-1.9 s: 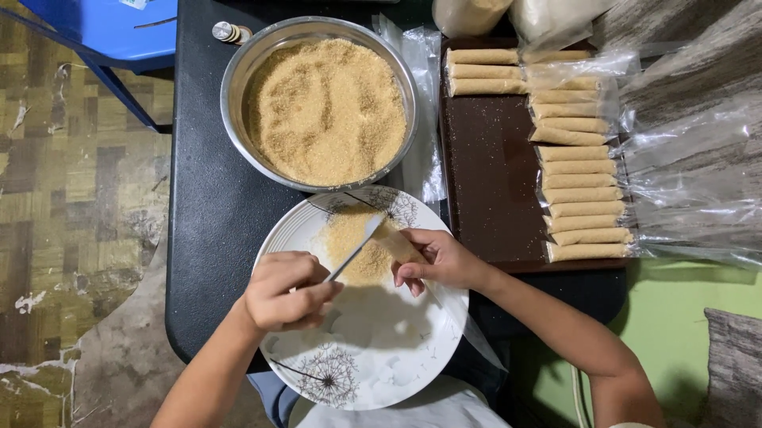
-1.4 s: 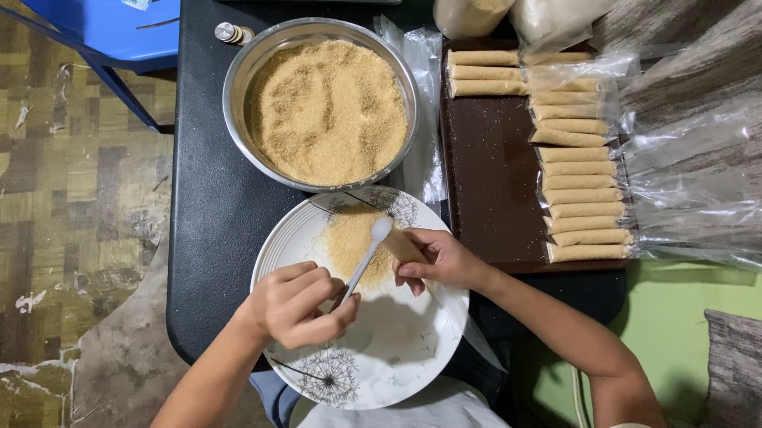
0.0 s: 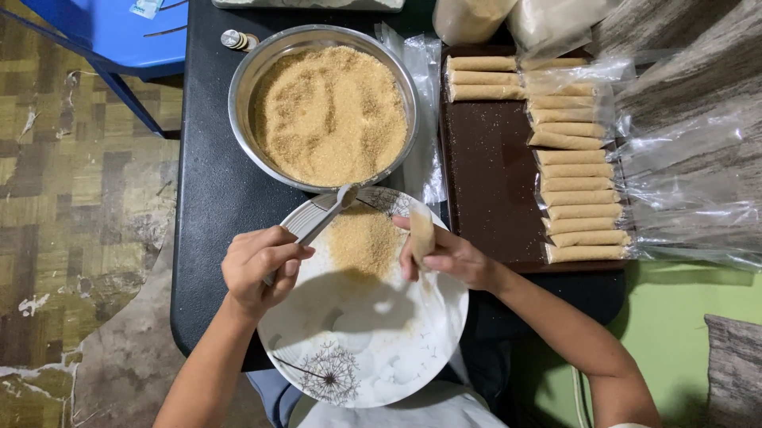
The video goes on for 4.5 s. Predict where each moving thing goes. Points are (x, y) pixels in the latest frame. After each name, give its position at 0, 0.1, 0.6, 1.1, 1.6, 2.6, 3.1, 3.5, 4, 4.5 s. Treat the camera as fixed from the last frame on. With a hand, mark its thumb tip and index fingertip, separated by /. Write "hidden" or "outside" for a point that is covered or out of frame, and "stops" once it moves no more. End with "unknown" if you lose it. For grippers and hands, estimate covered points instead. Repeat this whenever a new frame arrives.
gray measuring spoon: (316, 229) (315, 229) (309, 213) (297, 166) (307, 164) (299, 174) (300, 174) (297, 174) (288, 169) (292, 189)
clear plastic sleeve with brown sugar: (423, 252) (420, 253) (420, 262) (414, 257) (418, 260) (418, 256) (418, 263) (417, 264) (427, 271) (419, 255)
left hand: (294, 262)/(312, 252) (294, 261)/(312, 253) (287, 239)/(304, 237) (294, 176)/(299, 156) (298, 163)/(310, 159) (278, 168)/(302, 167) (279, 167)/(301, 168) (267, 164)/(295, 164) (261, 159)/(287, 160) (246, 173)/(283, 183)
right hand: (428, 263)/(397, 221) (422, 267)/(395, 223) (415, 274)/(395, 228) (416, 274)/(387, 243) (411, 269)/(385, 255) (409, 268)/(394, 258) (407, 283)/(394, 256) (412, 281)/(388, 253) (413, 278)/(411, 274) (406, 263)/(383, 251)

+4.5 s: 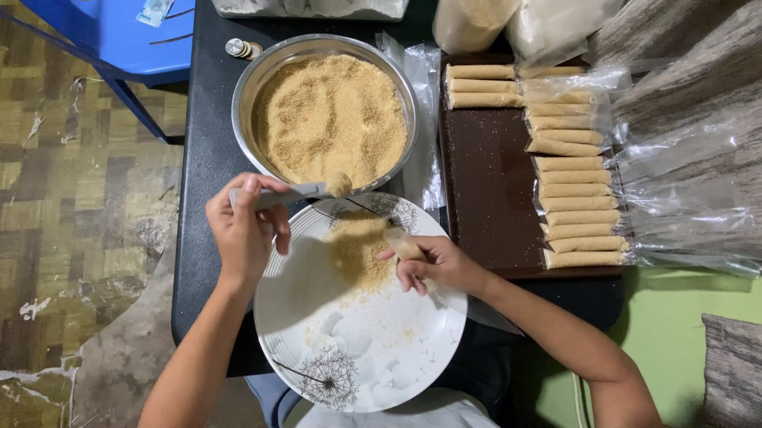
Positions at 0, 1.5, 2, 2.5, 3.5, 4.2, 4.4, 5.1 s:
gray measuring spoon: (292, 194) (332, 247) (345, 260) (360, 269) (314, 238) (296, 177) (300, 174) (305, 184)
left hand: (247, 178)/(283, 188) (300, 262)/(328, 260) (321, 297)/(345, 283) (347, 322)/(359, 298) (285, 275)/(314, 257) (290, 187)/(306, 173) (301, 186)/(310, 166) (279, 175)/(305, 176)
right hand: (403, 267)/(381, 255) (398, 280)/(385, 260) (398, 280)/(384, 257) (398, 283)/(383, 257) (421, 277)/(398, 239) (412, 283)/(396, 255) (404, 273)/(392, 264) (409, 284)/(393, 274)

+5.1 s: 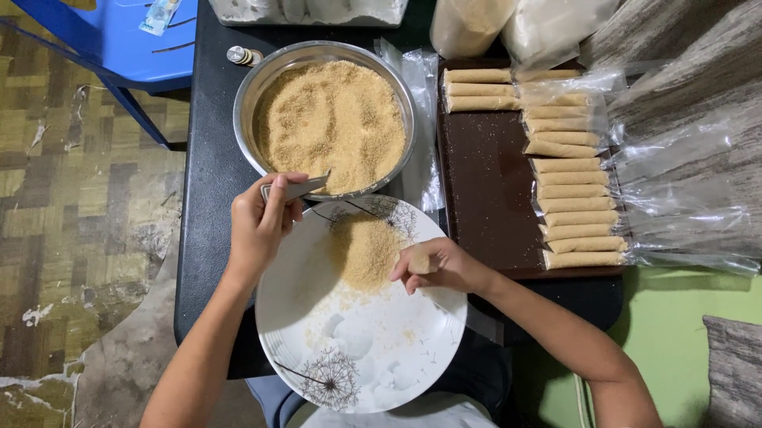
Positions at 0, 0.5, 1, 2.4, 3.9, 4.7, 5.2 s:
gray measuring spoon: (304, 187) (296, 181) (299, 201) (337, 243) (341, 261) (292, 197) (286, 202)
clear plastic sleeve with brown sugar: (423, 266) (416, 267) (412, 270) (415, 271) (418, 265) (418, 260) (512, 244)
left hand: (278, 178)/(304, 179) (268, 172)/(290, 176) (258, 192)/(289, 203) (301, 252)/(331, 256) (316, 322)/(336, 294) (254, 209)/(291, 203) (248, 213)/(285, 209)
right hand: (408, 284)/(392, 275) (406, 283)/(385, 276) (395, 277)/(382, 276) (399, 278)/(389, 281) (399, 283)/(395, 278) (421, 255)/(385, 241) (525, 246)/(494, 215)

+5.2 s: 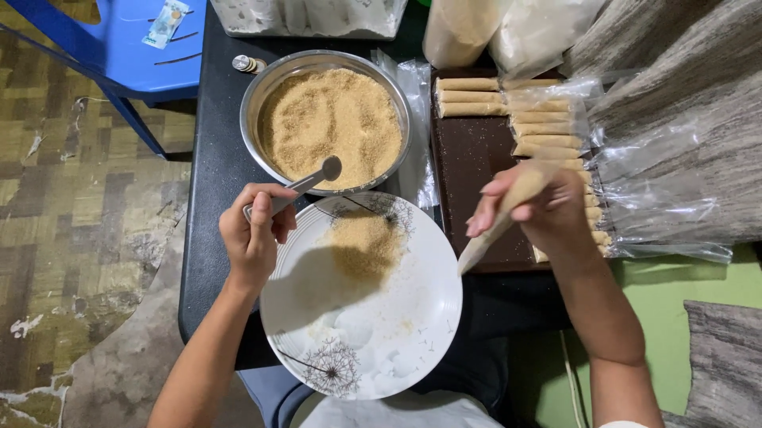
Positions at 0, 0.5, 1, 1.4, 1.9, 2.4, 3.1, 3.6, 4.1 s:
gray measuring spoon: (295, 188) (297, 192) (295, 180) (311, 176) (307, 175) (295, 176) (308, 201) (313, 208) (319, 213)
clear plastic sleeve with brown sugar: (502, 219) (501, 225) (484, 272) (427, 271) (429, 267) (420, 266) (422, 259) stops
left hand: (261, 196)/(294, 195) (267, 198)/(294, 199) (281, 185)/(300, 185) (306, 175)/(319, 174) (277, 160)/(303, 168) (262, 164)/(289, 173) (261, 191)/(296, 202) (264, 200)/(301, 212) (271, 206)/(308, 216)
right hand: (514, 218)/(486, 194) (558, 202)/(539, 191) (459, 260)/(455, 249) (384, 270)/(384, 265) (397, 252)/(382, 256) (396, 255)/(378, 259) (390, 244)/(381, 240) (386, 256)/(374, 242) (390, 254)/(372, 249)

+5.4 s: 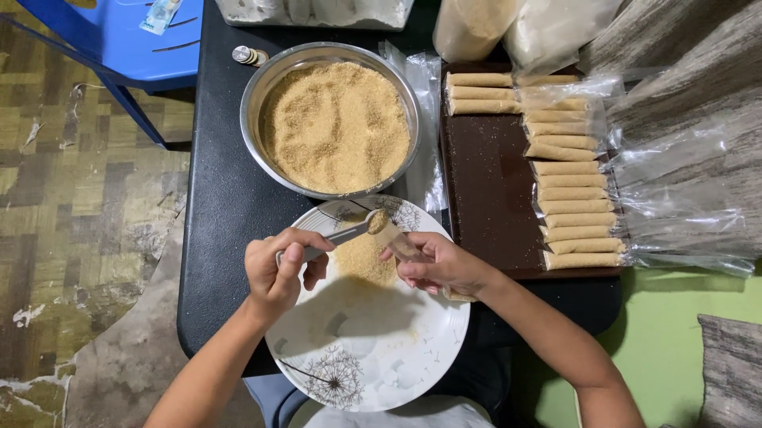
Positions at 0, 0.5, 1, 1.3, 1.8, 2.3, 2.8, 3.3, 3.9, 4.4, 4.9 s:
gray measuring spoon: (336, 238) (340, 248) (349, 260) (356, 265) (359, 267) (329, 248) (309, 215) stops
clear plastic sleeve with brown sugar: (423, 264) (421, 260) (420, 260) (421, 259) (422, 261) (424, 264) (441, 258) (533, 276) (554, 225) (543, 215) (531, 193)
left hand: (294, 246)/(328, 247) (304, 269)/(336, 263) (327, 297)/(350, 280) (341, 308)/(359, 290) (344, 319)/(360, 295) (302, 282)/(332, 266) (275, 240)/(307, 229) (268, 230)/(301, 225) (275, 236)/(304, 228) (277, 232)/(303, 227) (274, 229)/(302, 224)
right hand: (402, 273)/(385, 260) (402, 273)/(387, 260) (401, 273)/(389, 259) (400, 273)/(389, 258) (401, 275)/(392, 259) (406, 280)/(399, 260) (418, 262)/(398, 240) (576, 245)/(524, 226) (613, 185)/(588, 167) (582, 213)/(571, 202) (567, 176)/(570, 173)

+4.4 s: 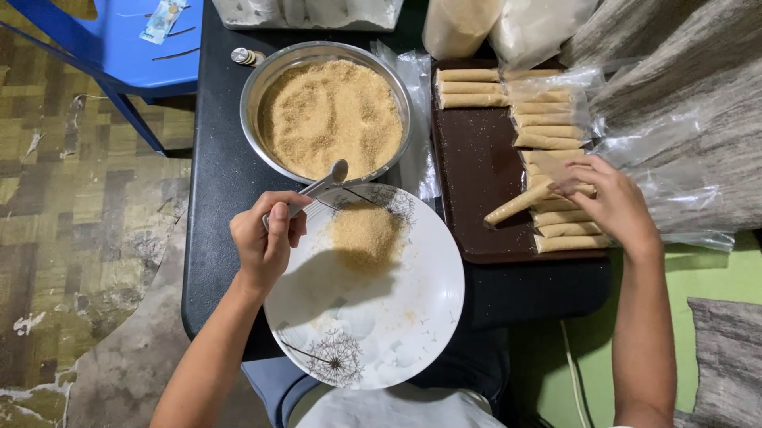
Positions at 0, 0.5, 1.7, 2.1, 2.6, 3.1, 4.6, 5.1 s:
gray measuring spoon: (308, 193) (305, 192) (302, 192) (301, 193) (302, 193) (301, 194) (342, 245) (346, 249)
clear plastic sleeve with brown sugar: (532, 196) (519, 175) (476, 112) (462, 113) (475, 114) stops
empty clear plastic sleeve: hidden hidden hidden hidden hidden hidden (409, 243) (388, 230)
left hand: (281, 205)/(304, 203) (278, 202)/(303, 200) (276, 201)/(301, 200) (271, 200)/(301, 197) (273, 201)/(302, 198) (269, 204)/(301, 199) (340, 223)/(350, 228) (350, 231)/(358, 234)
right hand: (569, 193)/(558, 182) (552, 157)/(555, 154) (542, 64)/(602, 27) (475, 124)/(458, 107) (422, 171)/(412, 170) (423, 160)/(428, 155) (400, 243)/(388, 234) (419, 223)/(406, 240)

